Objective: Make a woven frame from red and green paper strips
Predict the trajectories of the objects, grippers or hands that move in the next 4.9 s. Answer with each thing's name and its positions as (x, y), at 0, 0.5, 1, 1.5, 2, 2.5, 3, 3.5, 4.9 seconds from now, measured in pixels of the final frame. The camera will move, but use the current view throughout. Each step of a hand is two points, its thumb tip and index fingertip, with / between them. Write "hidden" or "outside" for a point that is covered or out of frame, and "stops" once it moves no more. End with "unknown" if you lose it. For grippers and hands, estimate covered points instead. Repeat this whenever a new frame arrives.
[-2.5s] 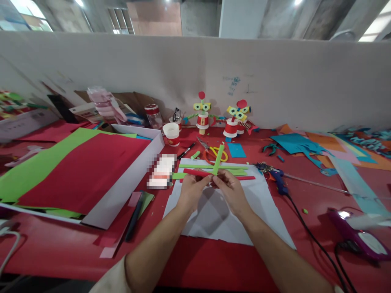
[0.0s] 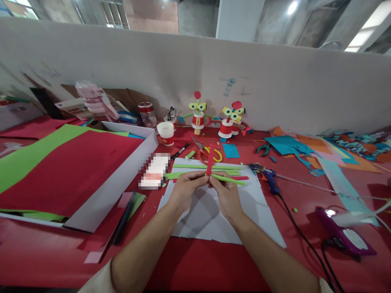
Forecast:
left hand: (211, 177)/(213, 173) (207, 174)/(206, 173) (210, 178)/(210, 177) (210, 179)/(210, 178) (209, 178)/(207, 178) (210, 178)/(209, 180) (213, 182)/(213, 180) (209, 176)/(207, 176) (212, 179)/(210, 182)

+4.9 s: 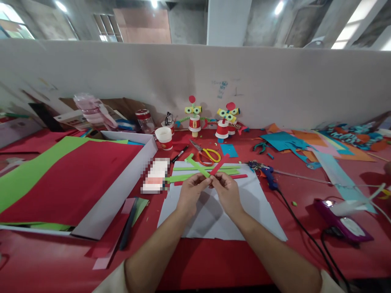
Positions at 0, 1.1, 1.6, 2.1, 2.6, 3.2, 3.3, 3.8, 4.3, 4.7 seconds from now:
left hand: (211, 179)/(209, 181) (206, 174)/(206, 177) (211, 178)/(211, 181) (210, 179)/(210, 183) (210, 182)/(211, 180) (211, 177)/(210, 180) (211, 177)/(209, 181) (210, 175)/(209, 179) (206, 174)/(204, 170) (207, 176)/(208, 175)

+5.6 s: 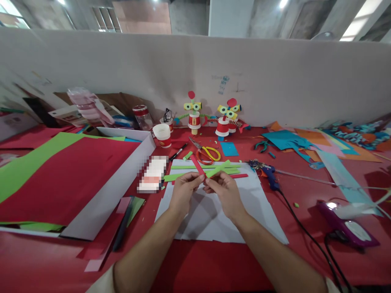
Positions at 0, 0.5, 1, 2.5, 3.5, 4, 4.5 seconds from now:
red and green folded paper strips: (205, 175) (207, 174) (205, 176) (205, 174) (205, 175) (198, 171) (204, 176)
left hand: (205, 176)/(203, 178) (208, 177)/(207, 172) (206, 175)/(205, 175) (206, 176)/(202, 171) (207, 178)/(204, 177) (203, 173)/(198, 177) (207, 175)/(207, 177)

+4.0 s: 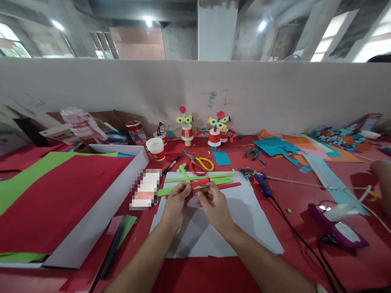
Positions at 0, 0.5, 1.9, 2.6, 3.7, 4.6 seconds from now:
red and green folded paper strips: (191, 183) (197, 187) (185, 183) (186, 185) (187, 215) (200, 186)
white paper sheet: (210, 216) (210, 216) (210, 216) (210, 216) (208, 228) (209, 227)
blue hot glue gun: (260, 179) (260, 179) (258, 179) (256, 172) stops
left hand: (195, 185)/(191, 189) (199, 187)/(199, 188) (187, 183)/(184, 184) (188, 187)/(188, 187) (187, 217)/(187, 217) (198, 187)/(199, 188)
right hand: (198, 192)/(198, 188) (197, 190)/(196, 189) (259, 184)/(262, 181) (257, 179)/(261, 175) (242, 227)/(253, 209) (203, 167)/(201, 162)

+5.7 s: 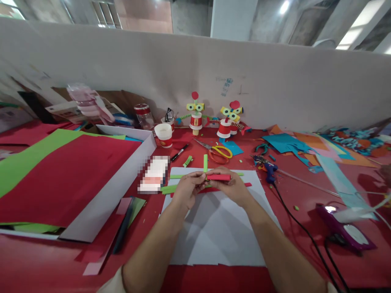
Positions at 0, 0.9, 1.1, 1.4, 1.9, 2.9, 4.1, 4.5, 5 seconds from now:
red and green folded paper strips: (207, 175) (213, 173) (215, 174) (214, 173) (213, 173) (210, 172) (204, 173) (213, 170) (212, 170)
left hand: (210, 175)/(207, 175) (213, 176)/(212, 171) (214, 176)/(212, 171) (213, 177)/(212, 171) (211, 179)/(213, 175) (212, 176)/(210, 171) (208, 176)/(204, 170) (213, 178)/(210, 167) (211, 176)/(208, 169)
right hand: (208, 183)/(205, 176) (216, 176)/(213, 177) (213, 175)/(215, 177) (213, 176)/(215, 175) (212, 176)/(214, 176) (212, 174)/(215, 177) (215, 174)/(215, 167) (213, 174)/(213, 173) (212, 175)/(211, 173)

